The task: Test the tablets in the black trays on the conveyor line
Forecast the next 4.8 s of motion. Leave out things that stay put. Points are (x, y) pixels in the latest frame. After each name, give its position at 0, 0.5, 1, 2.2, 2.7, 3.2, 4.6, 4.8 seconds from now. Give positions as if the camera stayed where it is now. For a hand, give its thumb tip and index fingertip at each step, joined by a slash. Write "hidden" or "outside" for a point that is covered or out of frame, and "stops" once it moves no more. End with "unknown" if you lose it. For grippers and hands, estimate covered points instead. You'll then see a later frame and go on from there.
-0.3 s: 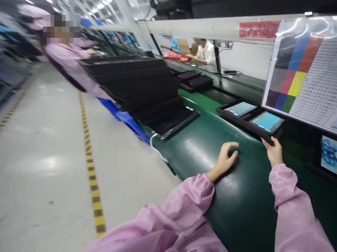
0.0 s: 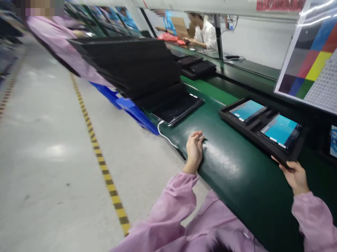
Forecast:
black foam tray with two recessed tablets: (262, 126) (260, 189) (261, 189) (264, 172) (267, 171) (265, 170) (264, 171) (263, 172)
left hand: (196, 135)/(198, 135) (223, 157)/(221, 143) (215, 174)/(207, 154) (219, 167)/(218, 148) (224, 162)/(218, 147) (222, 160)/(218, 147) (230, 156)/(227, 133) (238, 142)/(233, 125)
right hand: (286, 163)/(285, 153) (312, 244)/(318, 209) (327, 251)/outside (296, 219)/(286, 199) (333, 227)/(307, 184) outside/(313, 183) unknown

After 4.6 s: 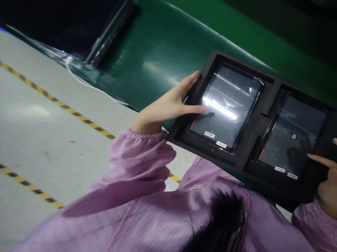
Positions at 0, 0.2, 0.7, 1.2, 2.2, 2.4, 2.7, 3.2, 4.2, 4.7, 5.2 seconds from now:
black foam tray with two recessed tablets: (257, 125) (256, 126) (254, 123) (256, 128) (255, 133) (255, 126) (252, 126) (285, 82) (335, 72) stops
left hand: (207, 110)/(199, 72) (217, 87)/(208, 55) (214, 107)/(211, 61) (218, 66)/(213, 55) (195, 118)/(185, 80) (211, 156)/(204, 132) (229, 165)/(230, 148) (267, 111)/(274, 74) outside (218, 2)/outside (244, 95)/(239, 90)

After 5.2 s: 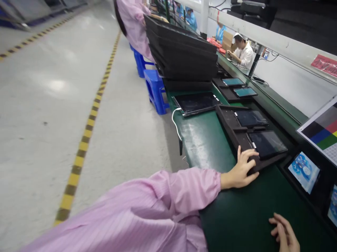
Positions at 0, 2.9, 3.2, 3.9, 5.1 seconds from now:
black foam tray with two tablets: (252, 134) (248, 223) (254, 220) (254, 219) (252, 217)
left hand: (256, 174)/(254, 170) (231, 160)/(231, 149) (243, 162)/(241, 144) (233, 160)/(244, 146) (255, 196)/(261, 188)

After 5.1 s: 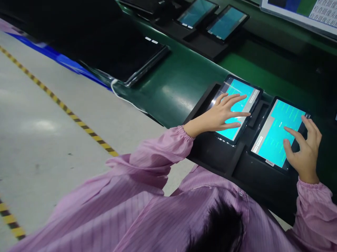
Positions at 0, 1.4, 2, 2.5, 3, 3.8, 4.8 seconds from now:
left hand: (240, 126)/(247, 117) (252, 99)/(254, 94) (223, 103)/(232, 99) (216, 102)/(228, 103) (226, 115)/(232, 118) (224, 120)/(230, 122) (228, 129)/(231, 130)
right hand: (284, 138)/(283, 129) (292, 147)/(278, 133) (278, 151)/(266, 142) (268, 155)/(260, 151) (281, 155)/(269, 146) (310, 172)/(295, 155) (304, 172)/(295, 161)

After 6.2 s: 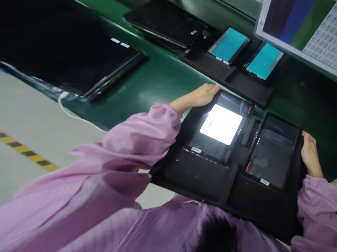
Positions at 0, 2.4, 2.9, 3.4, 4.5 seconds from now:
black foam tray with two tablets: (237, 161) (230, 151) hidden hidden hidden
black foam tray with two tablets: (240, 67) (264, 91) (247, 127) (229, 166) (233, 159)
left hand: (221, 83)/(216, 95) (214, 76)/(213, 78) unknown

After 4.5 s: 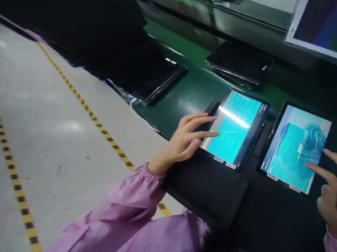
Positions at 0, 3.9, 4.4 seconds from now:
left hand: (201, 138)/(218, 134) (284, 101)/(299, 100) (278, 91)/(280, 91)

